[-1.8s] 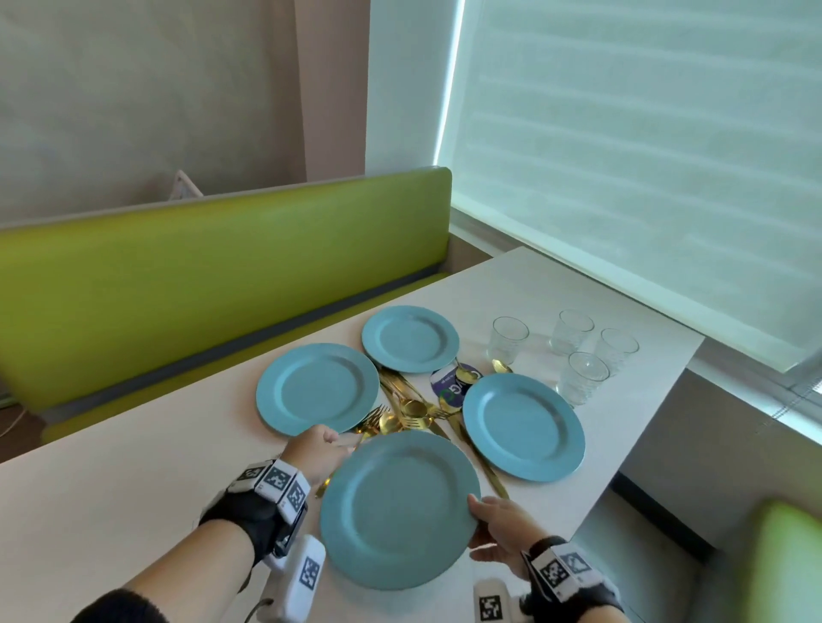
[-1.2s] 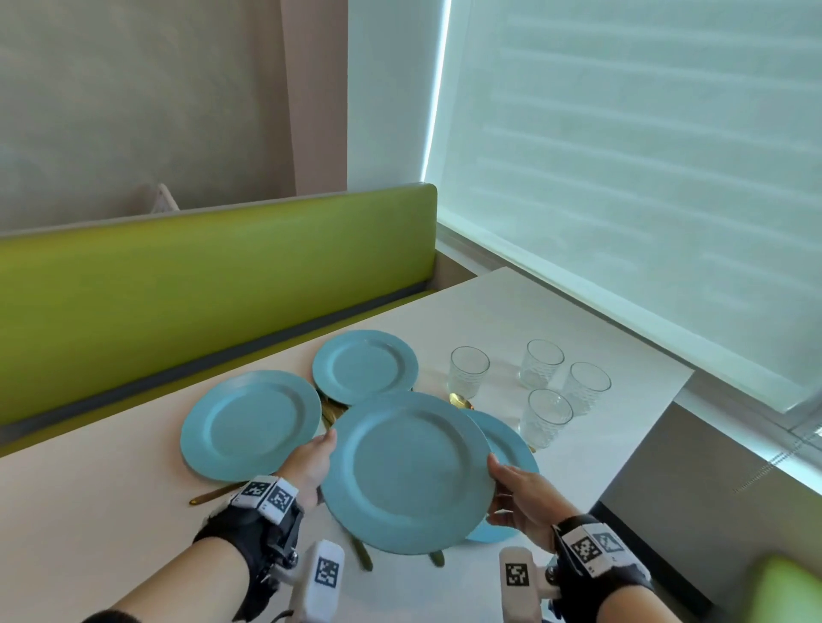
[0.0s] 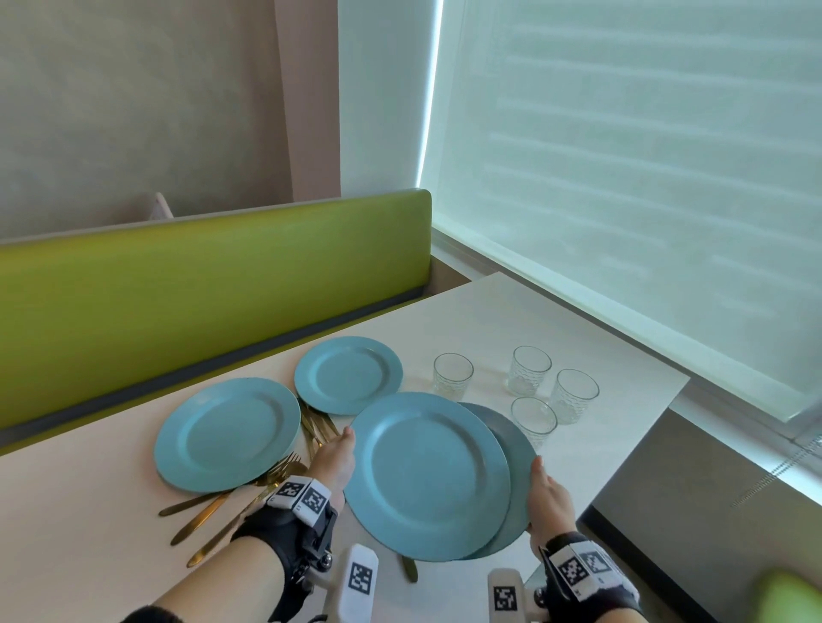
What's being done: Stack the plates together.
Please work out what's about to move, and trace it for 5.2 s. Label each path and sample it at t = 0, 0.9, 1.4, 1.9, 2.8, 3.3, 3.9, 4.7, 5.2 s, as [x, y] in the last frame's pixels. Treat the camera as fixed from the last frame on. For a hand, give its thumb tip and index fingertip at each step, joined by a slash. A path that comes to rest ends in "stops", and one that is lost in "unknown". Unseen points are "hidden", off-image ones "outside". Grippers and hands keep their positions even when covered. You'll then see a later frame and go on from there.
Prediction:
light blue plate: [428, 475] [351, 470] [206, 446] [177, 427] [224, 420] [253, 416] [236, 413] [205, 472] [160, 558]
light blue plate: [475, 482] [359, 473] [225, 451] [193, 437] hidden hidden hidden hidden hidden
light blue plate: [227, 433] [227, 433] [239, 437] [252, 442] [234, 427] hidden hidden hidden hidden
light blue plate: [348, 375] [348, 375] [348, 375] [348, 375] [348, 375] [348, 375] [351, 371] [232, 474] hidden
left hand: [350, 424]/[360, 436] [251, 429]/[269, 437] [85, 424]/[113, 429] [53, 420]/[78, 431] [125, 405]/[141, 412] [165, 407]/[181, 399] [143, 404]/[154, 398] [102, 443]/[128, 437] [62, 519]/[92, 519]
right hand: [535, 456]/[510, 483] [447, 440]/[426, 466] [334, 428]/[312, 457] [281, 435]/[285, 444] [311, 393]/[303, 410] [331, 378]/[322, 404] [367, 390]/[366, 392] [316, 439]/[297, 449] [283, 510]/[273, 527]

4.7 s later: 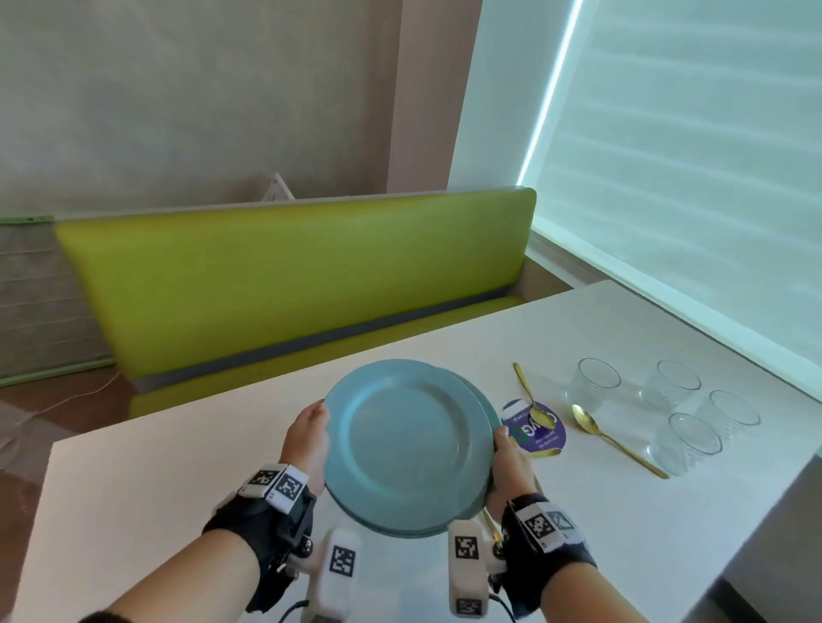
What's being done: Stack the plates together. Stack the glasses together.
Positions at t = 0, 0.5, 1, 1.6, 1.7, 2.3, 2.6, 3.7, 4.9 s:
light blue plate: [407, 444] [386, 499] [296, 560] [264, 561] [257, 548] [207, 505] [198, 493] [189, 465] [189, 465]
left hand: [323, 405]/[338, 402] [294, 466]/[306, 470] [187, 526]/[194, 541] [161, 529]/[153, 563] [152, 523]/[146, 553] [88, 478]/[101, 511] [73, 469]/[95, 495] [172, 413]/[149, 426] [524, 369]/[516, 369]
right hand: [496, 428]/[475, 435] [478, 491]/[454, 504] [350, 554]/[346, 583] [288, 552]/[311, 566] [280, 537]/[307, 545] [217, 464]/[251, 478] [211, 441]/[248, 457] [328, 446]/[365, 451] [583, 403]/[618, 391]

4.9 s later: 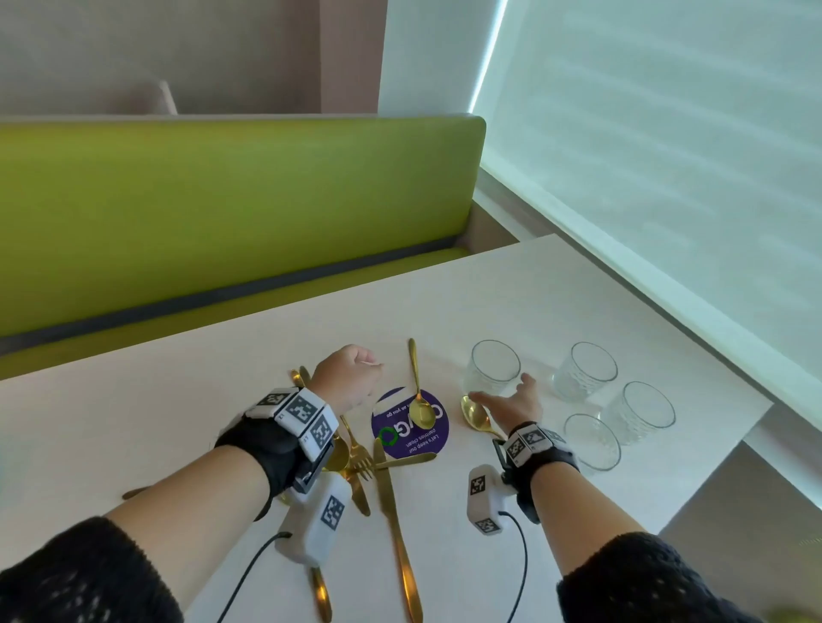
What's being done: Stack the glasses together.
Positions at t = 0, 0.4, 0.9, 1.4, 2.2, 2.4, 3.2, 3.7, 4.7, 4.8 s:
clear drinking glass: [491, 370] [491, 368] [460, 365] [480, 415] [442, 412] [409, 435] outside outside outside outside
clear drinking glass: [588, 444] [588, 444] [588, 444] [588, 444] [581, 445] [554, 448] outside outside outside outside
left hand: [380, 361]/[377, 358] [384, 366]/[372, 361] [463, 417]/[428, 340] [512, 454]/[470, 398] [463, 437]/[431, 389] [429, 466]/[400, 413] outside outside outside outside
right hand: [472, 394]/[521, 377] [465, 375]/[510, 364] [441, 383]/[476, 348] [608, 450]/[639, 443] [550, 450]/[594, 441] [523, 462]/[570, 440] outside outside outside outside

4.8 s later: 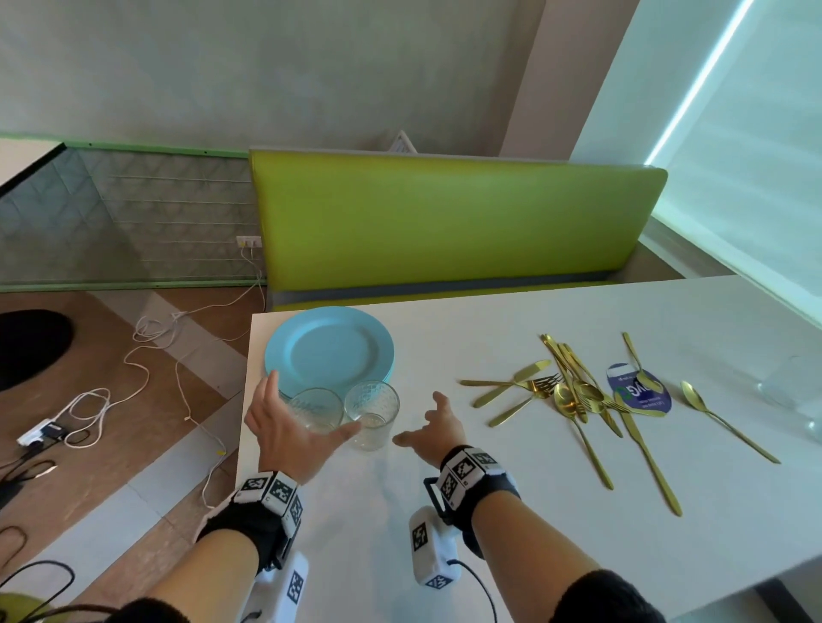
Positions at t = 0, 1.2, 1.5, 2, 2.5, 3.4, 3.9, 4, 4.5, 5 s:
clear drinking glass: [790, 383] [790, 383] [790, 383] [793, 381] [761, 362] [751, 357] [725, 361] [717, 364] [571, 423] [370, 471]
clear drinking glass: outside outside outside outside outside outside outside outside [654, 453] [460, 472]
left hand: [365, 419]/[282, 378] [733, 330]/[716, 323] [730, 326]/[713, 321] [708, 330]/[691, 324] [757, 386]/[729, 341] [764, 382]/[724, 352] [745, 391]/[700, 356] [731, 396]/[694, 360] [586, 461]/[547, 401] [393, 510]/[351, 449]
right hand: [394, 436]/[436, 392] [803, 416]/outside [770, 391]/outside [766, 378]/[810, 394] [756, 369]/[762, 364] outside outside [820, 419]/outside [617, 466]/[648, 445] [437, 497]/[466, 450]

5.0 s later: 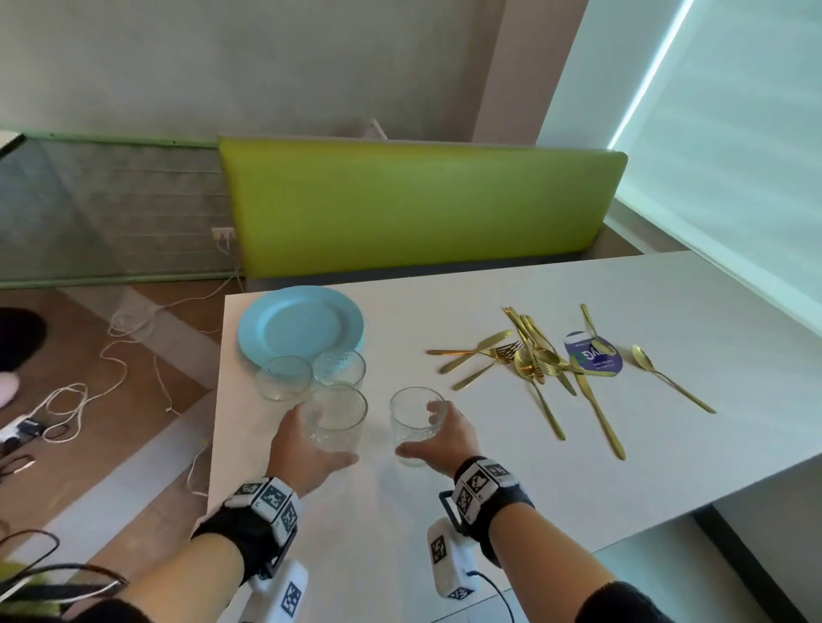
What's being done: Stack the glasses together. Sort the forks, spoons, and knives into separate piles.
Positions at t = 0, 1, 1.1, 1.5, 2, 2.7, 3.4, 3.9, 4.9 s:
clear drinking glass: [334, 424] [290, 436] [294, 441] [294, 441] hidden hidden hidden hidden hidden
clear drinking glass: [417, 423] [350, 424] [350, 425] [350, 425] hidden hidden hidden hidden hidden
gold fork: [473, 352] [473, 352] [473, 352] [473, 352] [473, 352] [473, 352] [471, 308] [473, 314] [501, 315]
gold fork: [484, 369] [484, 369] [484, 369] [484, 369] [484, 369] [484, 369] [484, 369] [485, 362] [503, 317]
left hand: [358, 460]/[319, 410] [324, 479]/[274, 432] [323, 478]/[256, 429] [362, 397]/[266, 355] [476, 331]/[467, 320] [458, 350]/[459, 356] [455, 321]/[454, 323] [467, 320]/[468, 329] [498, 320]/[508, 327]
right hand: [398, 447]/[427, 407] [341, 458]/[379, 399] [348, 458]/[385, 398] [412, 438]/[438, 392] [539, 391]/[545, 380] [542, 385]/[549, 381] [487, 355]/[499, 363] [483, 359]/[485, 370] [509, 321]/[512, 327]

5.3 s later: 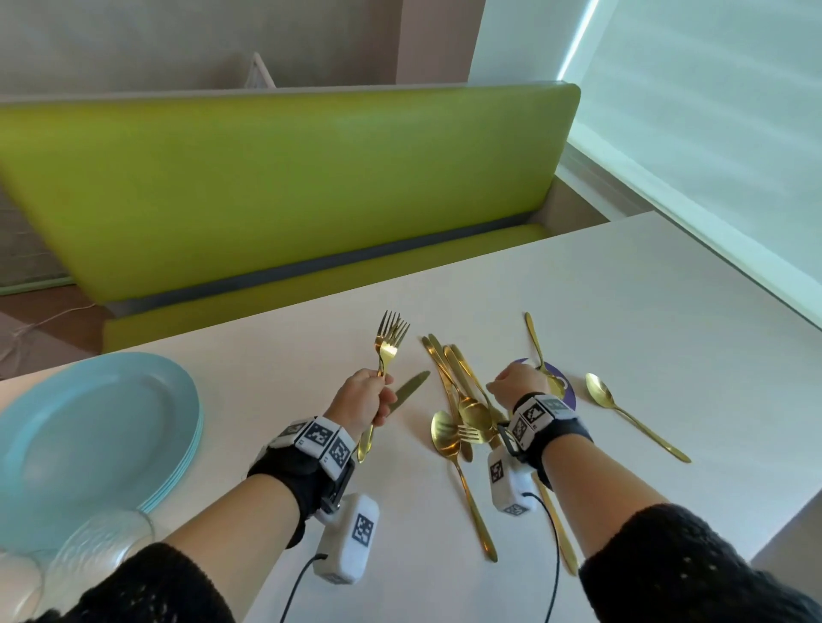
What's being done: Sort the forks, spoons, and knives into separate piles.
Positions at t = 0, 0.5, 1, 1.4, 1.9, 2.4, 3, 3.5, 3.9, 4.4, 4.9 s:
gold fork: [381, 366] [372, 362] [374, 359] [404, 449] [435, 405] [414, 395] [399, 386] [423, 397] [429, 399] [425, 383] [415, 361]
gold fork: [384, 370] [372, 362] [374, 359] [404, 449] [435, 406] [414, 395] [399, 386] [423, 398] [430, 399] [426, 383] [415, 360]
gold fork: [474, 378] [470, 362] [444, 394] [421, 448] [441, 407] [419, 396] [403, 387] [428, 400] [435, 401] [432, 383] [422, 357]
gold fork: [485, 433] [485, 433] [485, 433] [485, 433] [485, 433] [496, 431] [502, 385] [442, 399] [440, 404] [428, 383] [417, 361]
left hand: [378, 379]/[393, 382] [367, 368]/[380, 385] [374, 374]/[381, 378] [420, 449]/[443, 404] [427, 431]/[448, 423] [412, 398]/[428, 405] [404, 390]/[418, 394] [434, 407]/[449, 400] [444, 414]/[453, 403] [425, 397]/[440, 386] [420, 363]/[432, 359]
right hand: [493, 384]/[501, 386] [476, 380]/[483, 388] [456, 366]/[456, 368] [425, 406]/[426, 402] [479, 393]/[475, 387] [509, 425]/[500, 414] [494, 384]/[496, 384] [432, 394]/[442, 403] [434, 407]/[445, 408] [495, 367]/[505, 376] [539, 348]/[547, 358]

